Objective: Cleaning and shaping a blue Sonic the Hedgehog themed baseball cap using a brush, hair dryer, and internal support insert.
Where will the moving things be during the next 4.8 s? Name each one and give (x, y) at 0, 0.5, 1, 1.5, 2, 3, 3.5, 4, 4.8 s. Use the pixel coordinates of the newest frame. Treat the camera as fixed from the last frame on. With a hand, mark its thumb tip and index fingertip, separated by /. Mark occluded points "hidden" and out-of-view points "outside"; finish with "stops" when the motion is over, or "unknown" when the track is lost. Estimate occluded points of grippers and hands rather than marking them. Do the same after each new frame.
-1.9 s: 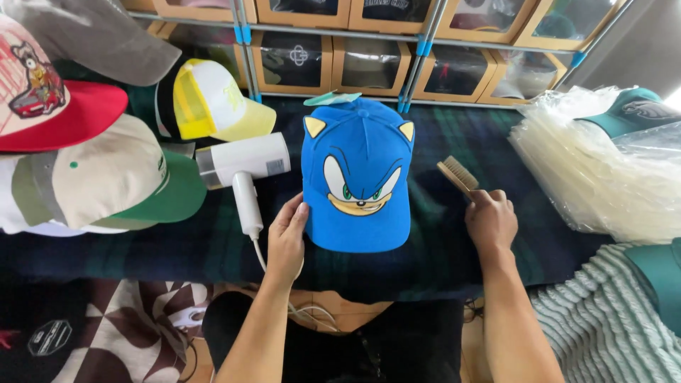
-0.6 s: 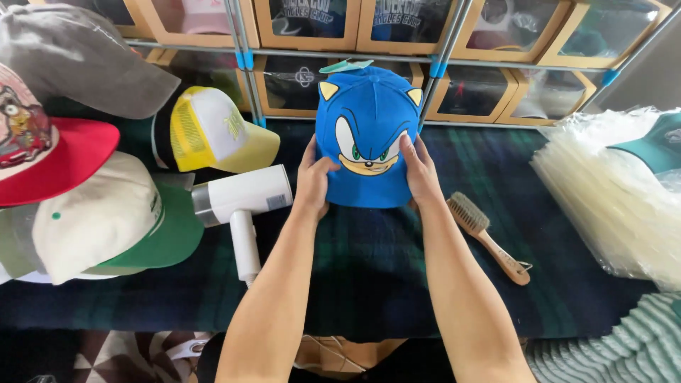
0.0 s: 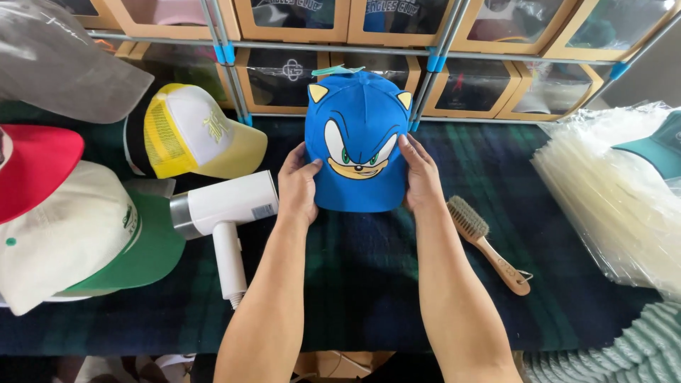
blue Sonic baseball cap: (358, 140) (374, 132) (406, 281) (360, 285) (358, 281) (344, 289) (356, 280) (354, 275) (386, 279)
wooden brush: (486, 244) (486, 244) (486, 244) (486, 244) (486, 244) (486, 244) hidden hidden (600, 276)
white curved cap insert: hidden hidden hidden (355, 304) (348, 306) outside (416, 203) (381, 200) (381, 200)
left hand: (322, 160)/(307, 139) (321, 159)/(294, 132) (339, 347)/(316, 287) (320, 300)/(310, 286) (311, 297)/(307, 282) (302, 292)/(293, 298) (297, 297)/(284, 311) (296, 305)/(287, 297) (315, 275)/(309, 250)
right hand: (397, 135)/(400, 130) (431, 147)/(438, 134) (326, 265)/(341, 273) (374, 267)/(361, 239) (333, 274)/(337, 231) (438, 250)/(447, 239) (418, 146)/(410, 136) (434, 140)/(428, 136) (605, 312)/(623, 282)

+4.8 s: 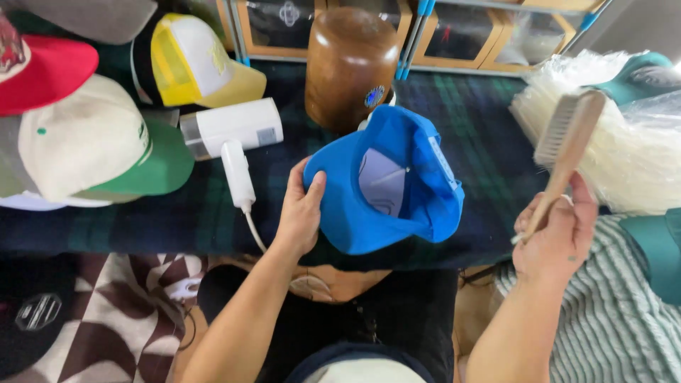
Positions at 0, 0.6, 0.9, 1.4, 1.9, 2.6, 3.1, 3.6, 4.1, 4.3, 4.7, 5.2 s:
blue Sonic baseball cap: (383, 181) (368, 169) (381, 171) (378, 169) (382, 174) (380, 170) (380, 174) (371, 177) (373, 177) (379, 174) (380, 173) (374, 177)
wooden brush: (560, 160) (395, 154) (385, 175) (348, 186) (353, 187) (345, 176) (334, 216) (368, 159) (388, 144) (333, 219) (339, 190) (390, 133)
left hand: (321, 175)/(314, 159) (360, 216)/(315, 165) (348, 199)/(328, 172) (347, 209)/(331, 180) (348, 214)/(331, 189) (345, 209)/(325, 182) (339, 214)/(329, 193) (340, 213)/(326, 188) (340, 214)/(323, 187) (341, 213)/(322, 186) (343, 213)/(328, 188) (347, 213)/(329, 185)
right hand: (564, 202)/(579, 176) (393, 178)/(399, 165) (398, 202)/(408, 181) (367, 193)/(378, 193) (375, 190)/(381, 193) (363, 182)/(376, 182) (352, 217)/(364, 215) (385, 169)/(390, 164) (387, 162)/(404, 162) (357, 206)/(368, 207) (365, 194)/(371, 191) (389, 154)/(408, 155)

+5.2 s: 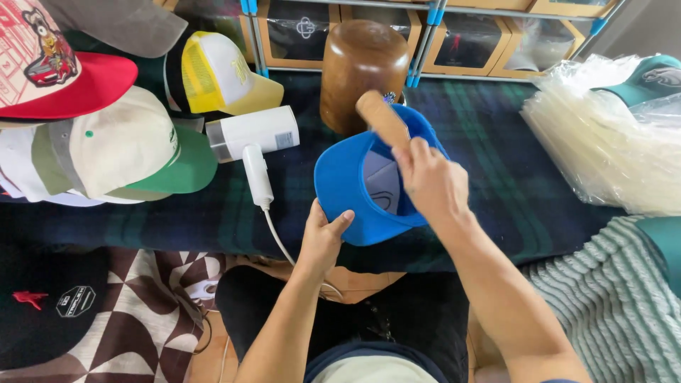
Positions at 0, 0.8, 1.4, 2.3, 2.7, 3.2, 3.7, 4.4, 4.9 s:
blue Sonic baseball cap: (380, 176) (383, 168) (364, 147) (363, 171) (370, 170) (352, 154) (361, 146) (358, 161) (386, 147)
wooden brush: (392, 130) (368, 206) (423, 213) (397, 233) (413, 216) (416, 206) (390, 203) (407, 203) (372, 182)
left hand: (354, 210)/(337, 185) (317, 174)/(329, 165) (317, 180)/(308, 159) (325, 216)/(331, 196) (333, 219)/(340, 197) (319, 204)/(323, 182) (323, 189)/(324, 168) (341, 180)/(337, 175) (354, 196)/(357, 186)
right hand: (393, 152)/(412, 154) (386, 220)/(387, 208) (437, 242)/(436, 229) (400, 255)/(406, 246) (413, 241)/(420, 239) (419, 228)/(426, 227) (397, 229)/(405, 225) (416, 225)/(423, 215) (392, 213)/(392, 207)

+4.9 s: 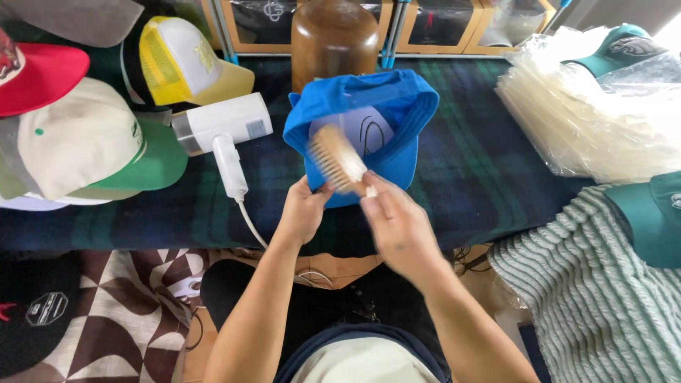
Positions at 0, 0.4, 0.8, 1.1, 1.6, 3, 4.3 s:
blue Sonic baseball cap: (362, 133) (372, 133) (367, 132) (361, 136) (374, 141) (361, 150) (359, 169)
wooden brush: (347, 168) (347, 166) (350, 159) (384, 145) (354, 155) (386, 150) (343, 181)
left hand: (332, 183)/(335, 174) (336, 183)/(340, 181) (331, 184)/(331, 174) (327, 181)/(322, 167) (333, 185)/(330, 168) (325, 182)/(325, 180) (337, 203)/(322, 193)
right hand: (368, 199)/(368, 193) (371, 190)/(360, 167) (376, 178)/(367, 159) (396, 160)/(387, 140) (382, 170)/(371, 155) (402, 168)/(400, 156) (365, 196)/(355, 186)

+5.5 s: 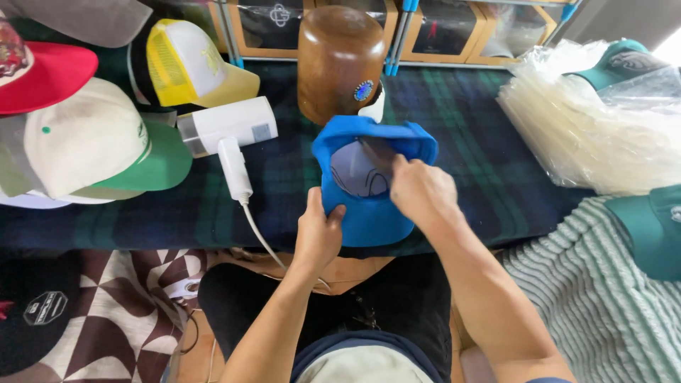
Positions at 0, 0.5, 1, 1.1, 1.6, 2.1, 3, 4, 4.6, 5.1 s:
blue Sonic baseball cap: (370, 179) (370, 171) (360, 172) (360, 172) (347, 160) (359, 162) (346, 150) (343, 149) (348, 152) (348, 152)
wooden brush: (385, 160) (351, 176) (360, 188) (399, 172) (393, 172) (394, 175) (391, 176) (362, 197) (381, 151) (351, 189)
left hand: (344, 208)/(334, 199) (341, 206)/(331, 199) (327, 190)/(322, 175) (324, 176)/(324, 158) (327, 131)/(332, 100) (321, 183)/(310, 162) (294, 160)/(290, 154) (297, 165)/(286, 155) (301, 170)/(294, 162) (306, 167)/(299, 158)
right hand: (398, 178)/(400, 173) (391, 182)/(396, 181) (378, 199)/(370, 190) (416, 188)/(413, 179) (405, 193)/(404, 181) (407, 192)/(406, 183) (405, 200)/(400, 185) (386, 221)/(379, 207) (392, 181)/(387, 158) (367, 216)/(357, 196)

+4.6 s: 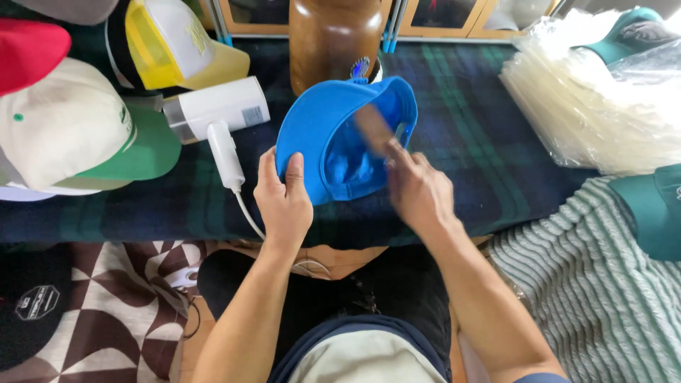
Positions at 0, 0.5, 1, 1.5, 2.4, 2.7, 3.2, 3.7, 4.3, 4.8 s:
blue Sonic baseball cap: (346, 138) (346, 138) (338, 125) (369, 119) (383, 143) (378, 136) (374, 116) (376, 117) (383, 123) (380, 124)
wooden brush: (381, 136) (349, 176) (391, 148) (376, 167) (369, 174) (363, 178) (364, 149) (352, 187) (383, 159) (353, 176)
left hand: (297, 158)/(289, 149) (302, 154)/(294, 145) (284, 116)/(279, 106) (333, 127)/(328, 108) (356, 135)/(361, 114) (345, 126)/(351, 107) (343, 104)/(348, 86) (346, 100)/(349, 83) (367, 112)/(367, 105) (369, 102)/(365, 104)
right hand: (392, 168)/(387, 143) (366, 205)/(356, 184) (407, 177)/(403, 154) (393, 190)/(389, 172) (385, 197)/(377, 185) (384, 203)/(373, 193) (386, 173)/(376, 163) (378, 205)/(375, 200) (400, 187)/(392, 170) (380, 190)/(370, 184)

